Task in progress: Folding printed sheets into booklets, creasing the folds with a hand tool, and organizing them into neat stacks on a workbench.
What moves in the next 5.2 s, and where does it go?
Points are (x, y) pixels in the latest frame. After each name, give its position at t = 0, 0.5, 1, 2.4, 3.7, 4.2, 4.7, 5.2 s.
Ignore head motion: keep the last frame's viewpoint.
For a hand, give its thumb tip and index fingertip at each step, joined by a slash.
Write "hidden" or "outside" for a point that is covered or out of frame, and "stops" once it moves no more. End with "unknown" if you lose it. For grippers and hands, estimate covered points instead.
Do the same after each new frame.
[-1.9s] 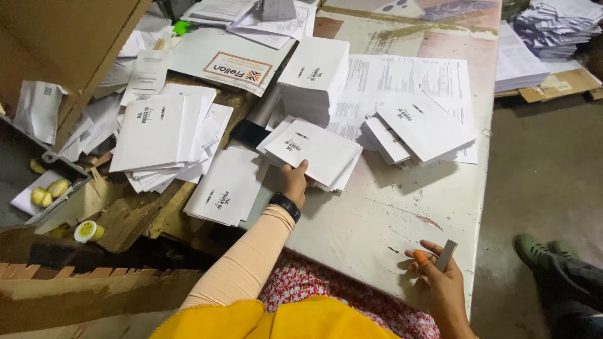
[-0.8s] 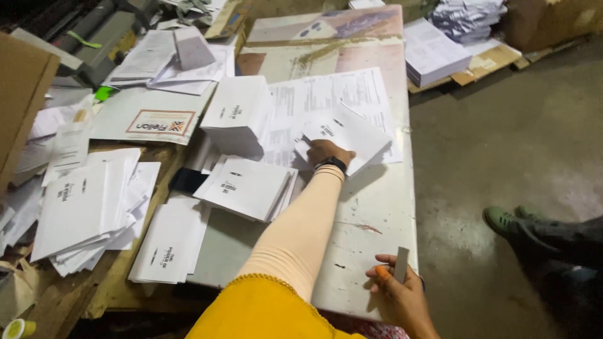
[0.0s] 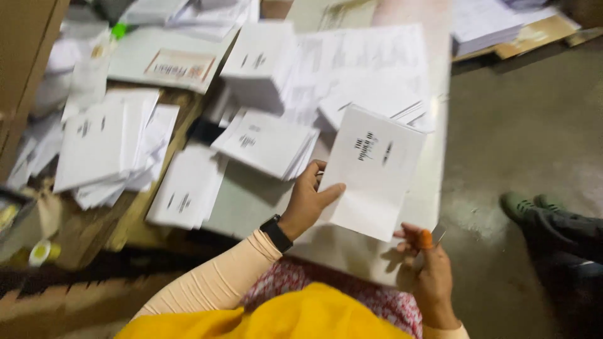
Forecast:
flat creasing tool: (440, 239) (373, 236) (359, 235) (369, 236) (427, 234) (377, 239) (332, 244) (402, 234)
bundle of folded printed sheets: (371, 174) (319, 214) (308, 215) (310, 218) (303, 230) (274, 229) (260, 233) (255, 216)
folded sheet with title page: (373, 172) (301, 213) (276, 213) (267, 217) (308, 214) (300, 204) stops
folded sheet with umbrella illustration: hidden hidden hidden hidden (304, 228) (277, 227) (291, 231) (358, 211)
left hand: (343, 186)/(334, 173) (297, 228)/(291, 216) (287, 231)/(279, 217) (282, 227)/(285, 218) (274, 238)/(270, 225) (246, 243)/(241, 229) (247, 248)/(242, 234) (239, 226)/(237, 210)
right hand: (426, 234)/(402, 228) (342, 242)/(352, 236) (332, 241)/(341, 235) (342, 243)/(353, 232) (395, 240)/(413, 227) (395, 236)/(411, 226) (307, 256)/(319, 253) (367, 239)/(383, 227)

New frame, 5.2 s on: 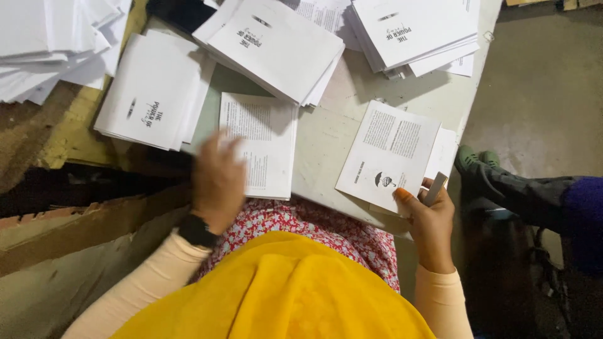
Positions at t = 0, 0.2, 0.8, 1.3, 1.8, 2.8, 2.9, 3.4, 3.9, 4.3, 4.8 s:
flat creasing tool: (435, 189) (425, 186) (439, 192) (339, 190) (378, 134) (416, 157) (416, 157) (415, 154) (414, 157) (413, 157) (414, 151)
folded sheet with umbrella illustration: (388, 157) (386, 157) (385, 157) (364, 147) (349, 145) (383, 153) (382, 153) (382, 150) (382, 152) (380, 151) (372, 152)
left hand: (242, 157)/(243, 138) (351, 201)/(352, 183) (352, 190)/(354, 183) (331, 169)/(319, 173) (319, 172)/(308, 189) (340, 198)/(356, 169) (343, 197)/(358, 169) (345, 191)/(365, 173) (341, 192)/(367, 186) (349, 198)/(366, 185) (347, 217)/(363, 187)
right hand: (396, 190)/(411, 178) (388, 190)/(404, 177) (420, 187)/(412, 184) (353, 185)/(333, 158) (371, 121)/(356, 101) (389, 179)/(414, 161) (388, 179)/(413, 163) (384, 175)/(404, 169) (386, 175)/(404, 170) (387, 178)/(409, 175) (386, 171)/(412, 145)

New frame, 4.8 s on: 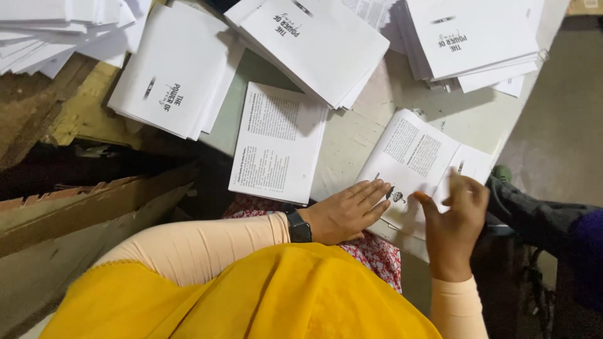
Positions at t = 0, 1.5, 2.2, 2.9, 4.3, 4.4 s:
flat creasing tool: (454, 177) (357, 187) (372, 163) (385, 141) hidden hidden
folded sheet with umbrella illustration: (405, 169) (397, 171) (391, 179) (401, 169) (404, 179) (403, 175)
left hand: (366, 233)/(390, 205) (373, 230)/(367, 242) (372, 225)/(378, 213) (372, 210)/(377, 200) (381, 145)/(379, 152) (373, 155)/(377, 153)
right hand: (418, 192)/(453, 170) (365, 196)/(355, 182) (392, 178)/(380, 170) (397, 144)/(400, 146) (333, 236)/(340, 223) (370, 223)/(368, 217)

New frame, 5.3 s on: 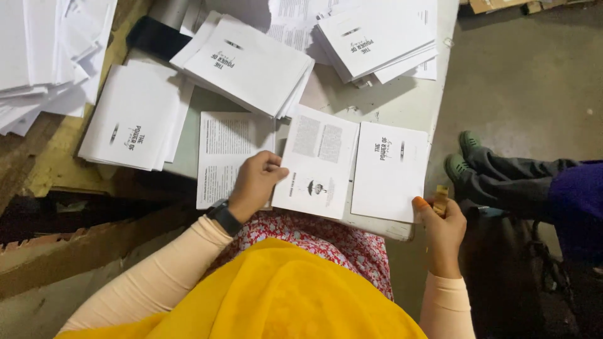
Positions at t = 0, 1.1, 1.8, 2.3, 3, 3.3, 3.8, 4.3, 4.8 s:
flat creasing tool: (440, 201) (420, 197) (384, 181) (410, 139) (387, 200) (400, 210) (428, 231) (442, 196) (447, 193)
folded sheet with title page: (390, 172) (405, 171) (405, 171) (405, 171) (405, 171) (405, 171) (405, 171) (405, 171) (400, 175)
folded sheet with umbrella illustration: (316, 162) (328, 159) (352, 162) (350, 162) (354, 160) (353, 161) (349, 158) (341, 139) (317, 156)
left hand: (289, 172)/(282, 164) (359, 176)/(359, 181) (365, 193)/(367, 182) (366, 192)/(367, 181) (359, 187)/(366, 178) (361, 187)/(366, 181) (383, 196)/(398, 160) (325, 155)/(353, 126) (290, 173)/(301, 143)
right hand: (416, 200)/(426, 203) (417, 195)/(422, 189) (390, 190)/(394, 183) (414, 147)/(419, 144) (386, 205)/(377, 199) (370, 237)/(366, 228) (431, 232)/(432, 230) (440, 201)/(443, 204) (424, 203)/(430, 209)

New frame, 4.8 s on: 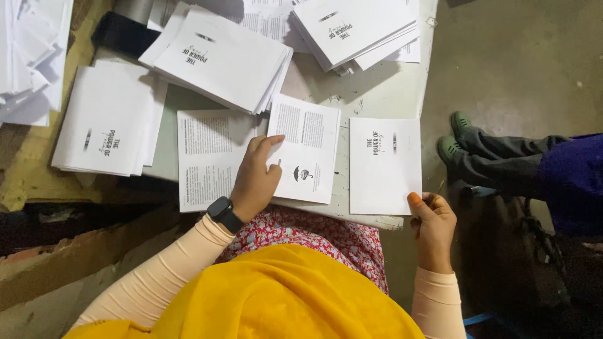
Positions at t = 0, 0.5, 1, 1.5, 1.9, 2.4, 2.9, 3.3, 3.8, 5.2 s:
flat creasing tool: (433, 183) (439, 180) (442, 196) (439, 182) (437, 172) (435, 158) (438, 163) (438, 163) (442, 160) (351, 123)
folded sheet with title page: (385, 167) (383, 157) (383, 156) (389, 152) (389, 152) (390, 151) (390, 152) (390, 152) (387, 150) (390, 135)
left hand: (271, 168)/(282, 137) (347, 195)/(357, 182) (367, 202)/(363, 191) (368, 196)/(368, 190) (364, 194)/(373, 181) (361, 194)/(376, 180) (360, 198)/(379, 193) (360, 200)/(378, 194) (364, 210)/(377, 195) (361, 212)/(372, 189)
right hand: (410, 194)/(417, 199) (408, 186)/(416, 192) (414, 187)/(418, 197) (446, 158)/(417, 170) (399, 172)/(415, 160) (400, 174)/(415, 171) (396, 172)/(414, 173) (394, 173)/(412, 172) (397, 170)/(424, 163) (362, 125)/(354, 111)

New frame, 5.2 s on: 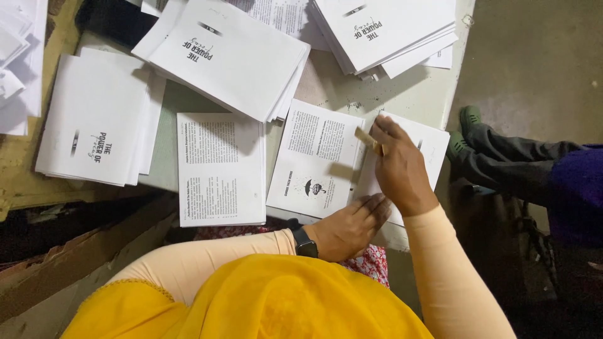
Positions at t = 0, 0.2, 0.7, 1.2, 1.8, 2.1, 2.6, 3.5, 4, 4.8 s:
flat creasing tool: (368, 140) (370, 130) (360, 196) (343, 224) (388, 220) (374, 223) (360, 232) (346, 251) (357, 218) (374, 172)
folded sheet with title page: (415, 162) (415, 163) (397, 168) (393, 181) (397, 175) (401, 174) (403, 178) (403, 180) (399, 179) (403, 168)
left hand: (374, 238)/(388, 215) (374, 242)/(385, 218) (368, 238)/(369, 236) (363, 245)/(367, 239) (369, 233)/(372, 217) (369, 232)/(375, 221) (360, 231)/(361, 233) (354, 189)/(358, 189) (348, 225)/(351, 220) (346, 221)/(352, 220)
right hand: (382, 144)/(372, 127) (383, 137)/(372, 118) (367, 208)/(353, 194) (362, 233)/(337, 224) (380, 210)/(363, 198) (380, 218)/(360, 199) (371, 221)/(352, 206) (358, 235)/(348, 221) (387, 215)/(368, 210) (354, 191)/(362, 193)

